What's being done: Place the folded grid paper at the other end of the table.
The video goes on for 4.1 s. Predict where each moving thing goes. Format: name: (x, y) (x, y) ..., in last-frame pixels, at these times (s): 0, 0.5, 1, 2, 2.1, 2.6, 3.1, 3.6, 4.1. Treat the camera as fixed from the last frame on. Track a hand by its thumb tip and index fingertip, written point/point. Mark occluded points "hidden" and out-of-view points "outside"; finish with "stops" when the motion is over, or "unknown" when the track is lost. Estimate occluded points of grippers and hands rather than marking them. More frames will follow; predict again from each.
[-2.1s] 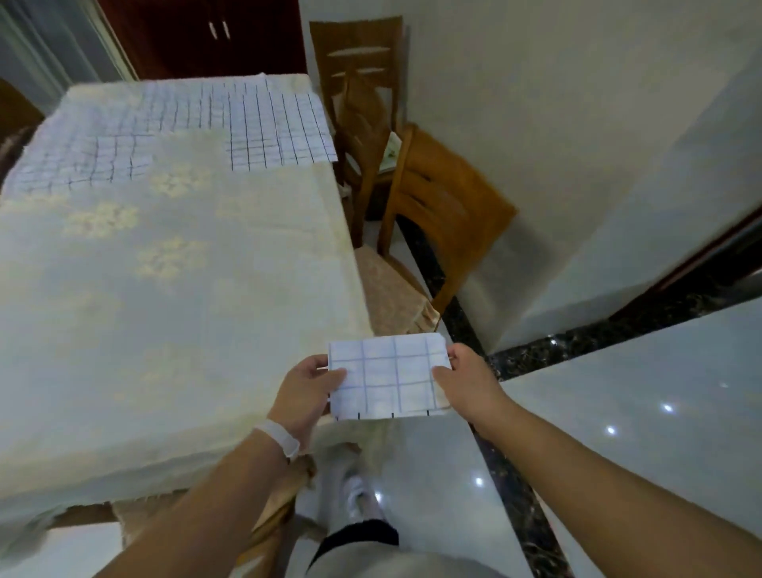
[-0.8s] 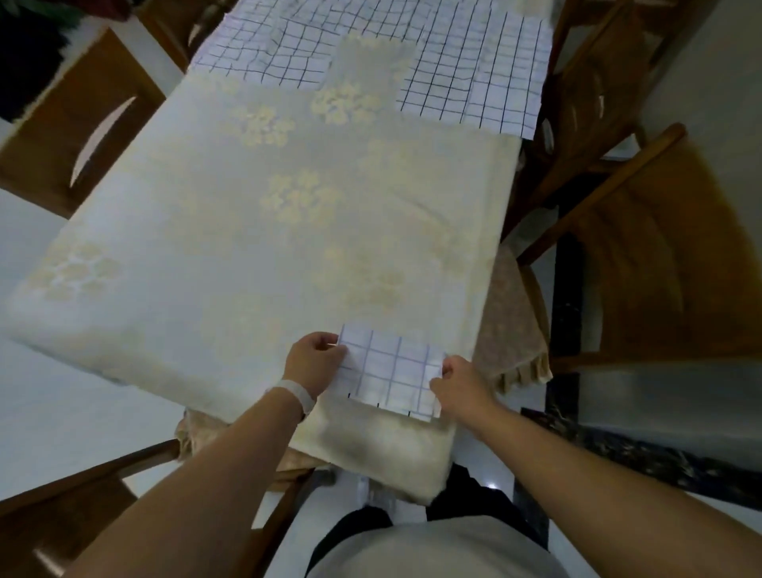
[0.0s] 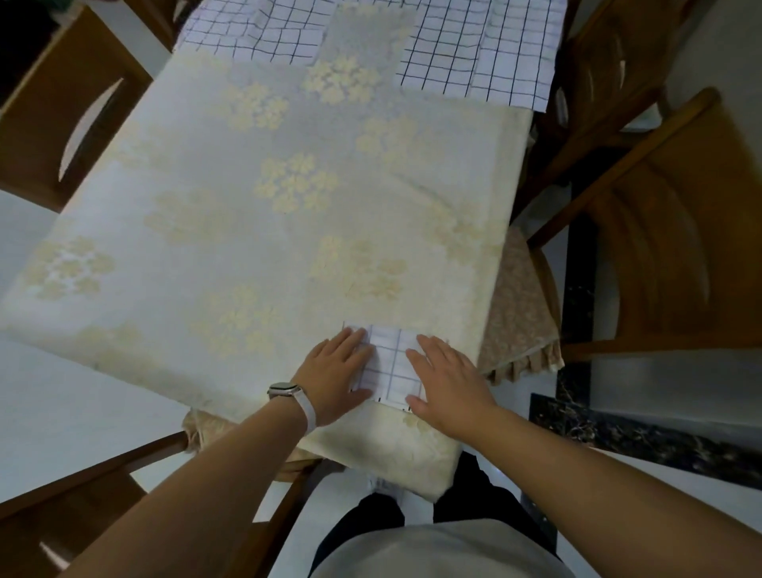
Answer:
left hand: (373, 385)/(373, 340) (365, 394)/(366, 352) (321, 390)/(325, 355) outside/(142, 573) outside outside outside outside outside
right hand: (406, 393)/(408, 343) (405, 398)/(408, 351) (384, 392)/(390, 360) (230, 569)/(231, 512) outside/(194, 543) outside outside outside outside

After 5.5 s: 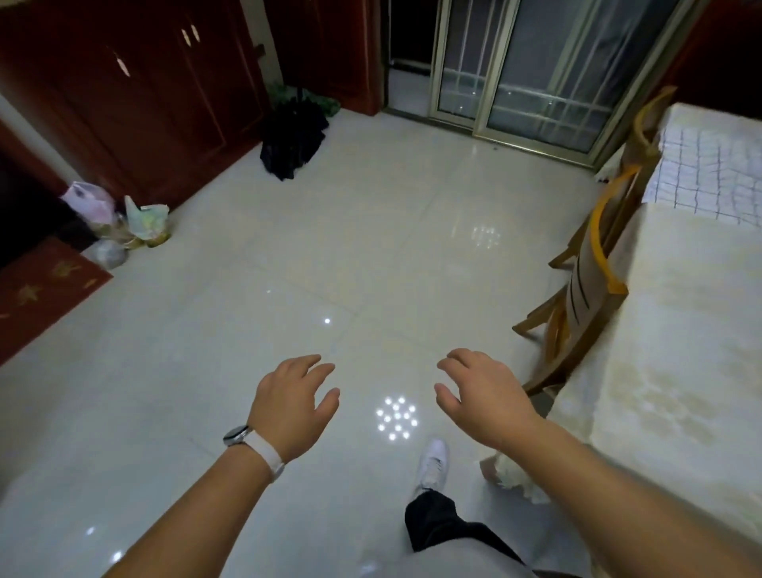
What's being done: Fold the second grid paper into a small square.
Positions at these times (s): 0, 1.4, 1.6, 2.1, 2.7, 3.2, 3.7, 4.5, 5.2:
left hand: (334, 389)/(330, 370) (451, 139)/(450, 148) (462, 124)/(463, 134) (516, 112)/(514, 122) (610, 78)/(605, 88) (661, 67)/(659, 79) (689, 64)/(695, 75) (726, 99)/(737, 107) (715, 151)/(744, 162)
right hand: (437, 382)/(438, 363) (501, 158)/(508, 163) (514, 145)/(522, 150) (561, 132)/(566, 141) (643, 102)/(646, 112) (684, 78)/(677, 106) (696, 90)/(704, 102) (733, 131)/(741, 146) (717, 168)/(735, 185)

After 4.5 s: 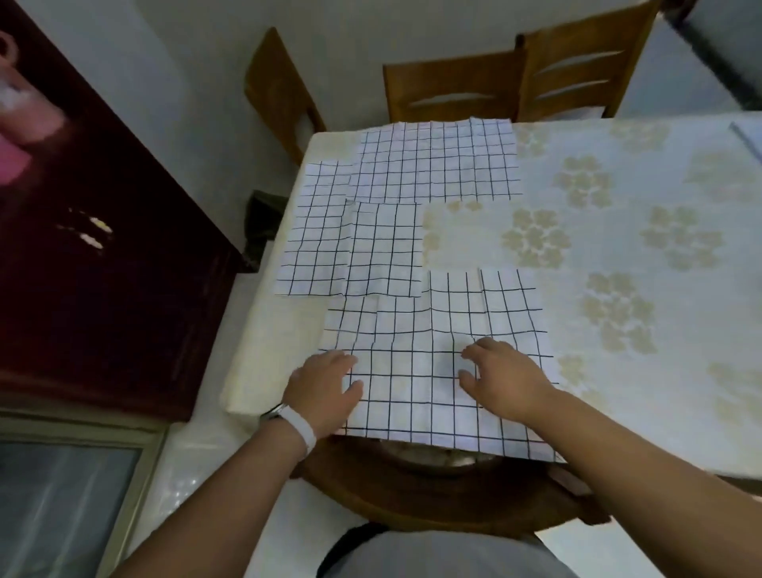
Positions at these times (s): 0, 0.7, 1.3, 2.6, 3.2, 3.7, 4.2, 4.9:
white paper with black grid: (435, 360) (435, 360) (435, 360) (447, 369) (502, 378) (504, 374) (514, 377) (511, 374)
left hand: (361, 379)/(356, 355) (430, 370)/(434, 331) (435, 377)/(438, 340) (532, 313)/(545, 322) (585, 278)/(596, 287) (520, 330)/(523, 334) (486, 326)/(495, 331) (480, 320)/(492, 331)
right hand: (459, 369)/(461, 350) (484, 370)/(494, 343) (516, 384)/(523, 360) (553, 377)/(556, 381) (667, 385)/(659, 383) (639, 409)/(654, 389) (528, 390)/(529, 386) (532, 395)/(535, 394)

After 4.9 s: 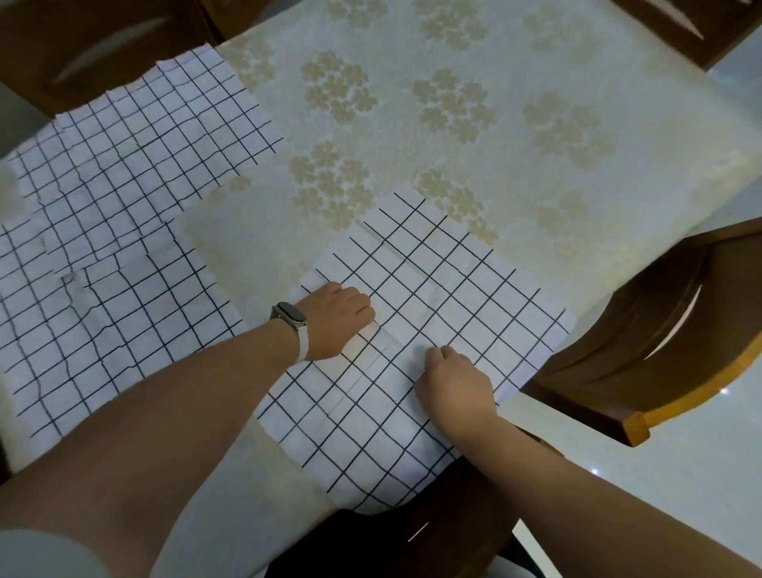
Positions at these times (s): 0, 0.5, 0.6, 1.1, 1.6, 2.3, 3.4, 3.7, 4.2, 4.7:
white paper with black grid: (399, 346) (407, 348) (400, 345) (392, 338) (372, 373) (361, 403) (332, 387) (337, 393) (327, 403) (322, 410)
left hand: (334, 323)/(353, 325) (345, 322)/(366, 320) (347, 314)/(370, 311) (319, 317)/(320, 323) (228, 331)/(231, 336) (217, 362)/(218, 372) (211, 413)/(195, 413) (235, 466)/(238, 462) (234, 487)/(234, 511) (224, 492)/(218, 513)
right hand: (430, 368)/(432, 361) (433, 372)/(435, 369) (433, 372)/(434, 365) (469, 350)/(471, 363) (499, 311)/(506, 319) (457, 279)/(453, 277) (355, 338)/(350, 329) (302, 423)/(282, 400) (286, 435)/(270, 409) (287, 437)/(273, 408)

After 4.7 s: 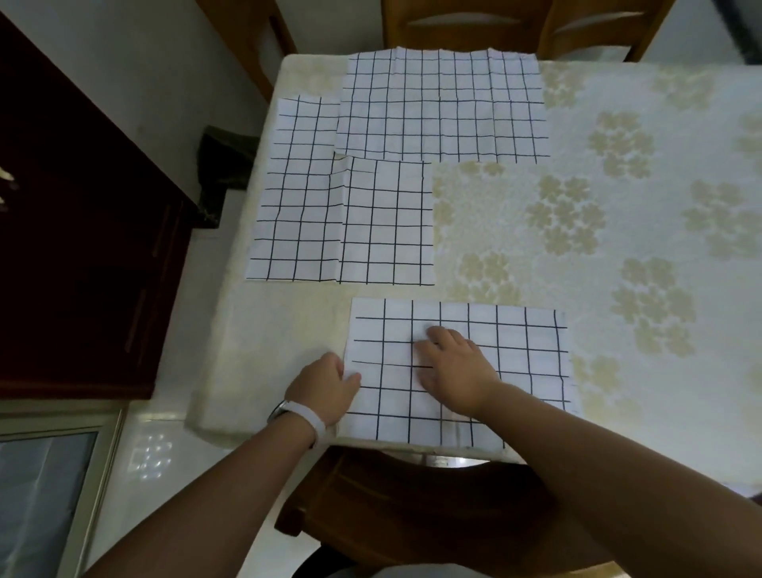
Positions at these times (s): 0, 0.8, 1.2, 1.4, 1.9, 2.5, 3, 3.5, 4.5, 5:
white paper with black grid: (456, 372) (458, 373) (457, 375) (457, 373) (455, 373) (461, 374) (462, 375) (460, 377) (464, 425) (451, 372)
left hand: (355, 370)/(342, 380) (409, 375)/(404, 378) (396, 389)/(400, 368) (396, 379)/(402, 366) (404, 370)/(403, 369) (398, 362)/(393, 367) (391, 369)/(392, 372) (379, 383)/(385, 381) (369, 391)/(369, 395) (367, 332)/(377, 341)
right hand: (422, 369)/(419, 342) (509, 387)/(502, 373) (513, 398)/(508, 380) (514, 393)/(512, 381) (511, 399)/(513, 385) (516, 394)/(519, 384) (527, 388)/(523, 379) (548, 401)/(539, 394) (596, 415)/(573, 407) (542, 353)/(521, 346)

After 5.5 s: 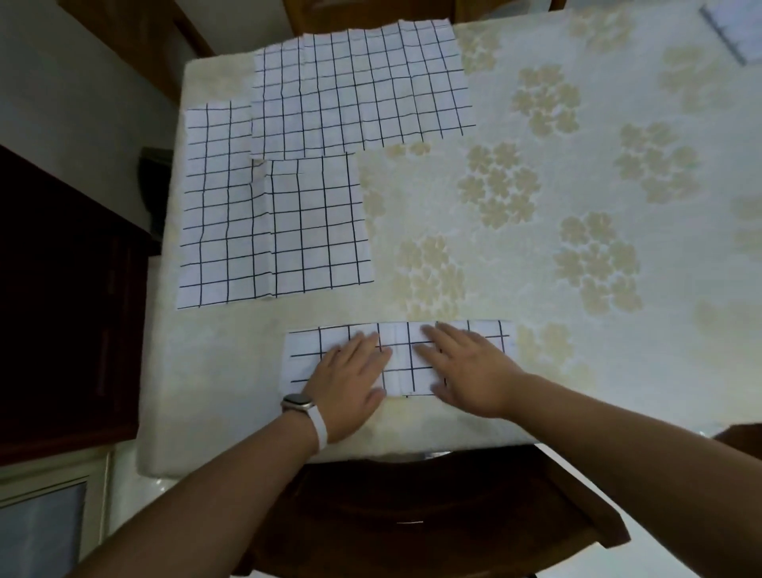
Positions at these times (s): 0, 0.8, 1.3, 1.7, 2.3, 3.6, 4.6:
white paper with black grid: (400, 358) (396, 361) (381, 373) (382, 371) (391, 378) (426, 375) (424, 367)
left hand: (380, 387)/(384, 346) (299, 390)/(287, 376) (292, 379)/(282, 384) (286, 381)/(285, 381) (280, 299)/(289, 294) (401, 409)/(399, 411) (427, 380)/(418, 324)
right hand: (437, 387)/(424, 347) (346, 354)/(326, 342) (302, 355)/(272, 347) (298, 346)/(281, 342) (340, 284)/(337, 285) (467, 402)/(470, 400) (437, 380)/(435, 329)

